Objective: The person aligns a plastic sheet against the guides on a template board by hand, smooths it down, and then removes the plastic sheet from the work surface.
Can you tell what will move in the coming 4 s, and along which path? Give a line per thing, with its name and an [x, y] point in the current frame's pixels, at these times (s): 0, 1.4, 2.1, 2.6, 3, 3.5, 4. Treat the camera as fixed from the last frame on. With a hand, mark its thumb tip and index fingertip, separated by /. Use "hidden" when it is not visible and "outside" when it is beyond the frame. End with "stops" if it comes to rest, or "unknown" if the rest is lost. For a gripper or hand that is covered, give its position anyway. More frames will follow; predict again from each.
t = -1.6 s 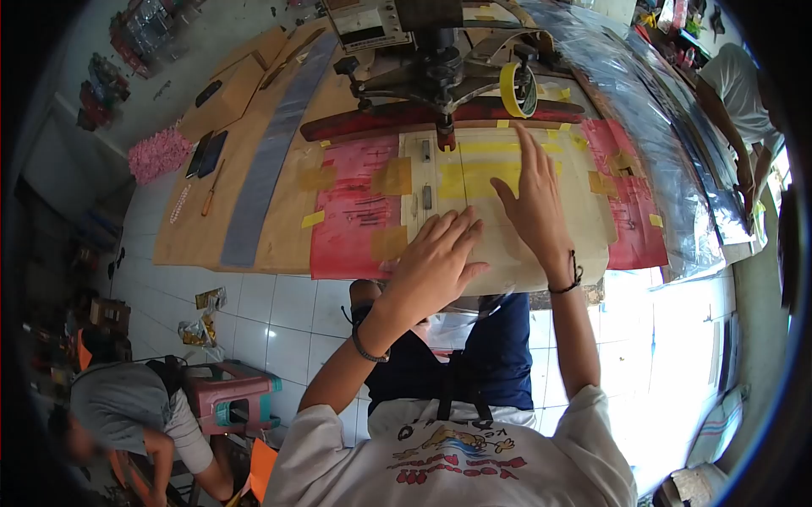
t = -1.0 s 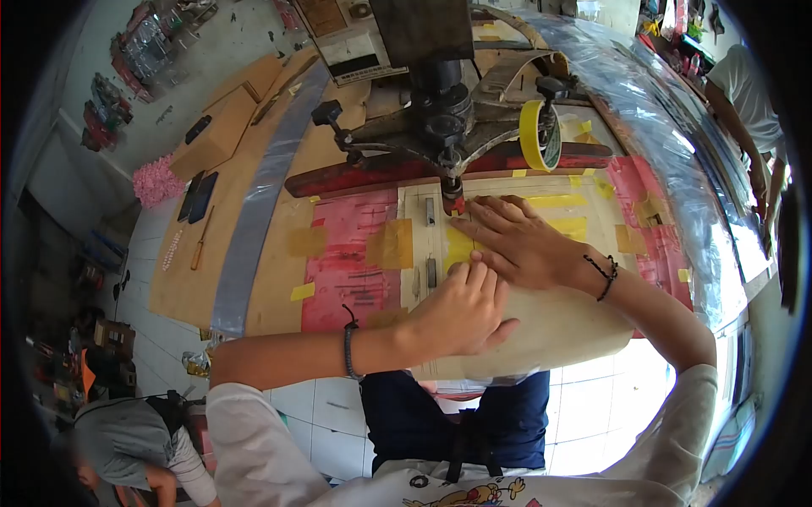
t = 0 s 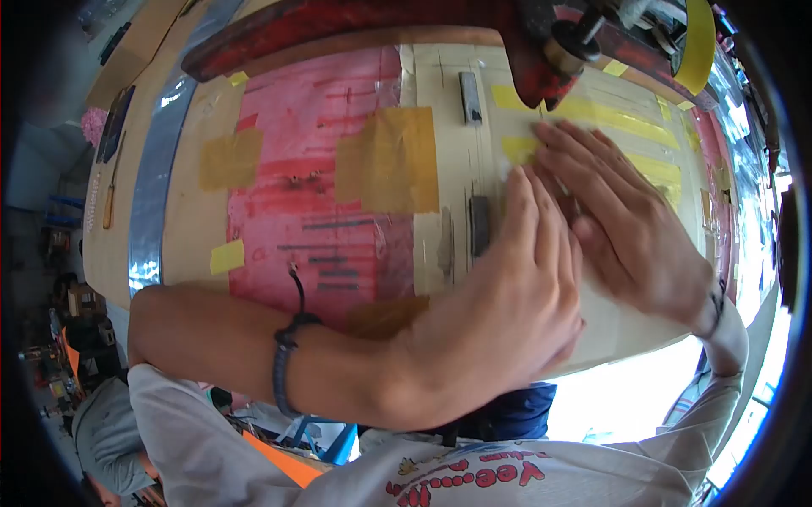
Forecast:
left hand: [567, 308]/[540, 214] [548, 240]/[530, 143] [519, 244]/[523, 213] [508, 265]/[530, 214] [512, 280]/[540, 214] [522, 264]/[529, 217] [528, 231]/[519, 193]
right hand: [579, 220]/[553, 153] [574, 209]/[556, 145] [575, 215]/[565, 160] [569, 216]/[561, 165] [561, 225]/[555, 154] [563, 225]/[552, 145] [569, 200]/[562, 119]

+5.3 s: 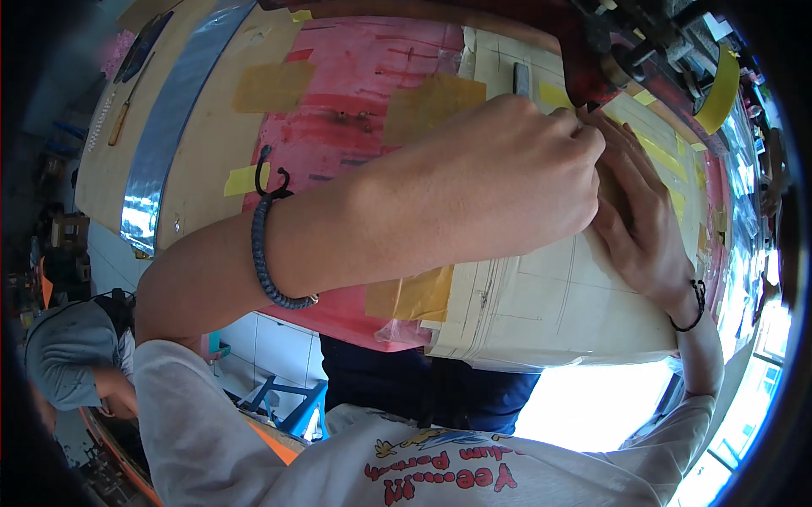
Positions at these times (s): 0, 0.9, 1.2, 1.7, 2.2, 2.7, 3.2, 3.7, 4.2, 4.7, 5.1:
clear plastic sheet: [591, 215] [592, 222] [594, 226] [594, 218] [593, 219] [593, 216] [594, 218] [587, 222] [591, 235] stops
left hand: [543, 191]/[532, 171] [535, 197]/[532, 184] [551, 221]/[555, 190] [557, 226]/[550, 190] [552, 219]/[555, 177] [550, 208]/[539, 185] [549, 201]/[535, 188] [573, 260]/[546, 237] [552, 285]/[495, 225] [531, 311]/[494, 234] [498, 304]/[497, 213]
right hand: [587, 195]/[587, 137] [585, 198]/[584, 135] [587, 203]/[586, 136] [586, 206]/[585, 142] [586, 200]/[586, 135] [585, 205]/[584, 137] [585, 208]/[584, 149] [591, 209]/[590, 173] [594, 210]/[590, 195] [580, 249]/[580, 222] [568, 262]/[569, 222]

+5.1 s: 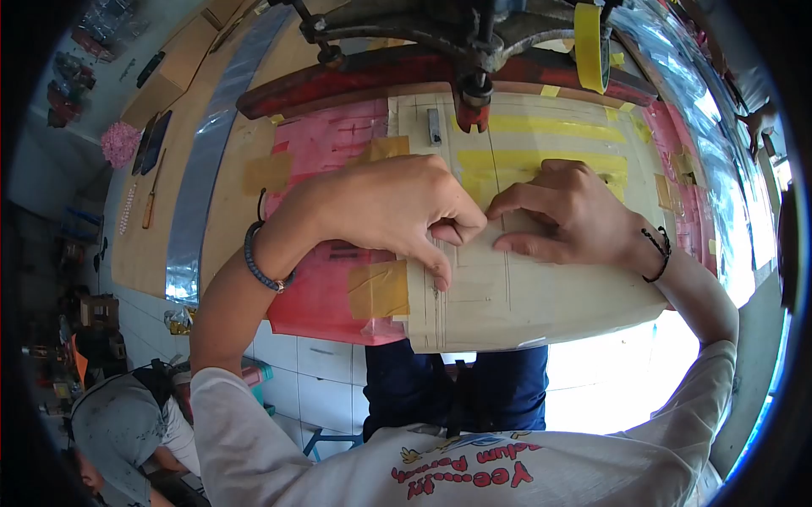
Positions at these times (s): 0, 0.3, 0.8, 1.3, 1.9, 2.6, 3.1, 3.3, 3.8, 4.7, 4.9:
left hand: [447, 292]/[420, 225] [455, 286]/[425, 221] [463, 289]/[425, 227] [478, 274]/[435, 225] [490, 274]/[443, 248] [493, 268]/[447, 251] [490, 261]/[454, 248] [490, 261]/[456, 248] stops
right hand: [506, 249]/[498, 217] [510, 232]/[499, 216] [511, 226]/[500, 215] stops

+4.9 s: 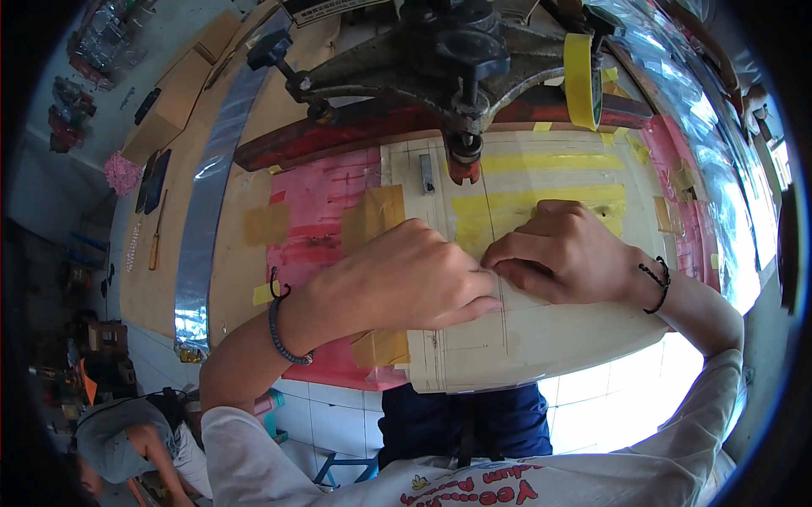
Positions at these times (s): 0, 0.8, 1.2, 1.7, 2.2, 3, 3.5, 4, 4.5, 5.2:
left hand: [483, 303]/[454, 291] [490, 325]/[457, 304] [233, 435]/[355, 465] [241, 458]/[245, 452] outside [442, 421]/[461, 395] [454, 395]/[461, 371] [459, 293]/[464, 274] [446, 249]/[438, 240] [445, 245]/[409, 236]
right hand: [508, 270]/[496, 262] [510, 274]/[496, 265] [508, 274]/[497, 263] [504, 277]/[492, 262] [504, 277]/[490, 261] [509, 272]/[496, 256] [501, 273]/[477, 212] [501, 268]/[480, 214] [500, 264]/[480, 215] [508, 248]/[487, 212]

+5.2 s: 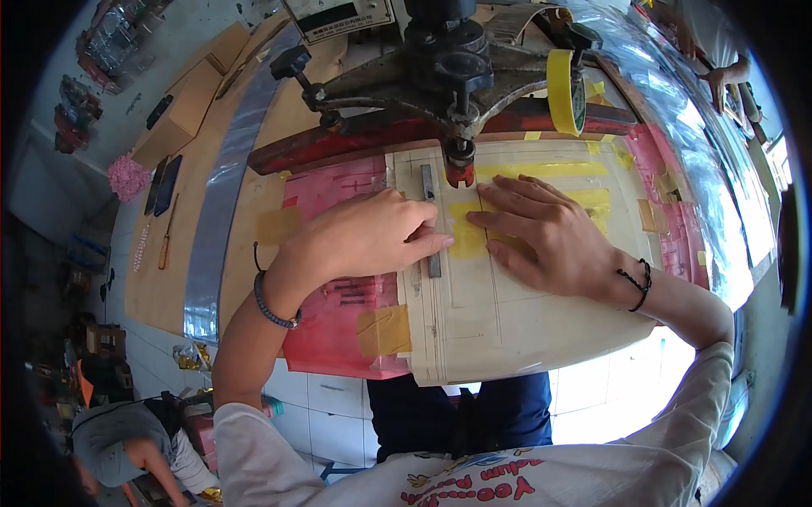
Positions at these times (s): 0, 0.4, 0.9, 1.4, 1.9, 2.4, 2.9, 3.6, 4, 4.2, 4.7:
left hand: [444, 244]/[411, 237] [455, 247]/[433, 227] [466, 277]/[467, 238] [468, 267]/[462, 224] [449, 248]/[442, 240] [455, 250]/[456, 237] [455, 244]/[456, 234] [459, 263]/[443, 237] [465, 267]/[443, 238] [464, 264]/[444, 235] [439, 464]/[477, 459]
right hand: [500, 246]/[482, 215] [493, 276]/[500, 251] [502, 238]/[493, 198] [500, 247]/[492, 224] [494, 245]/[508, 221] [503, 260]/[481, 229] [515, 249]/[484, 238] [499, 258]/[488, 233] [511, 255]/[533, 236] [514, 245]/[540, 235] [502, 248]/[526, 230]

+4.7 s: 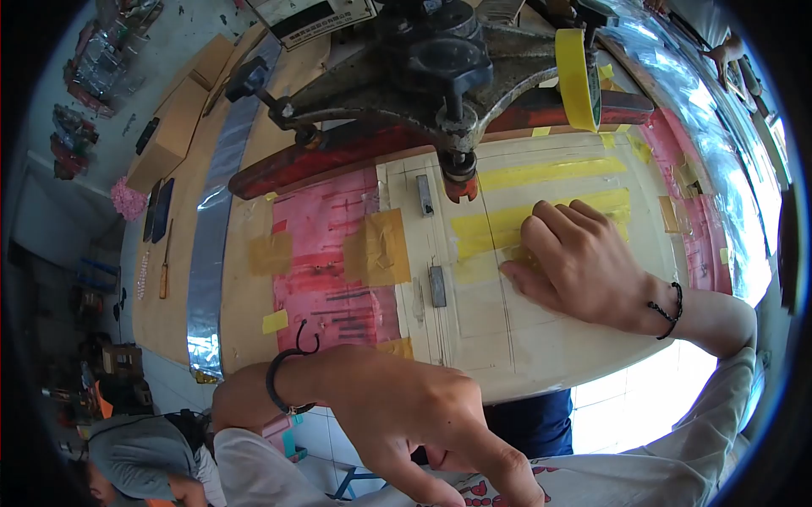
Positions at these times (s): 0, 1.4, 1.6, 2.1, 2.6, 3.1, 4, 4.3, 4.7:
left hand: outside [433, 478]/[507, 487] [432, 479]/[494, 493] [427, 479]/[502, 488] [429, 478]/[498, 482] [437, 478]/[487, 479] [485, 326]/[496, 307] [482, 436]/[540, 421] [431, 496]/[506, 501]
right hand: [513, 266]/[539, 245] [518, 268]/[542, 246] [517, 268]/[543, 246] [517, 268]/[542, 245] [517, 267]/[543, 247] [517, 267]/[541, 245] [532, 266]/[535, 242] [524, 279]/[513, 249] [522, 272]/[511, 246]

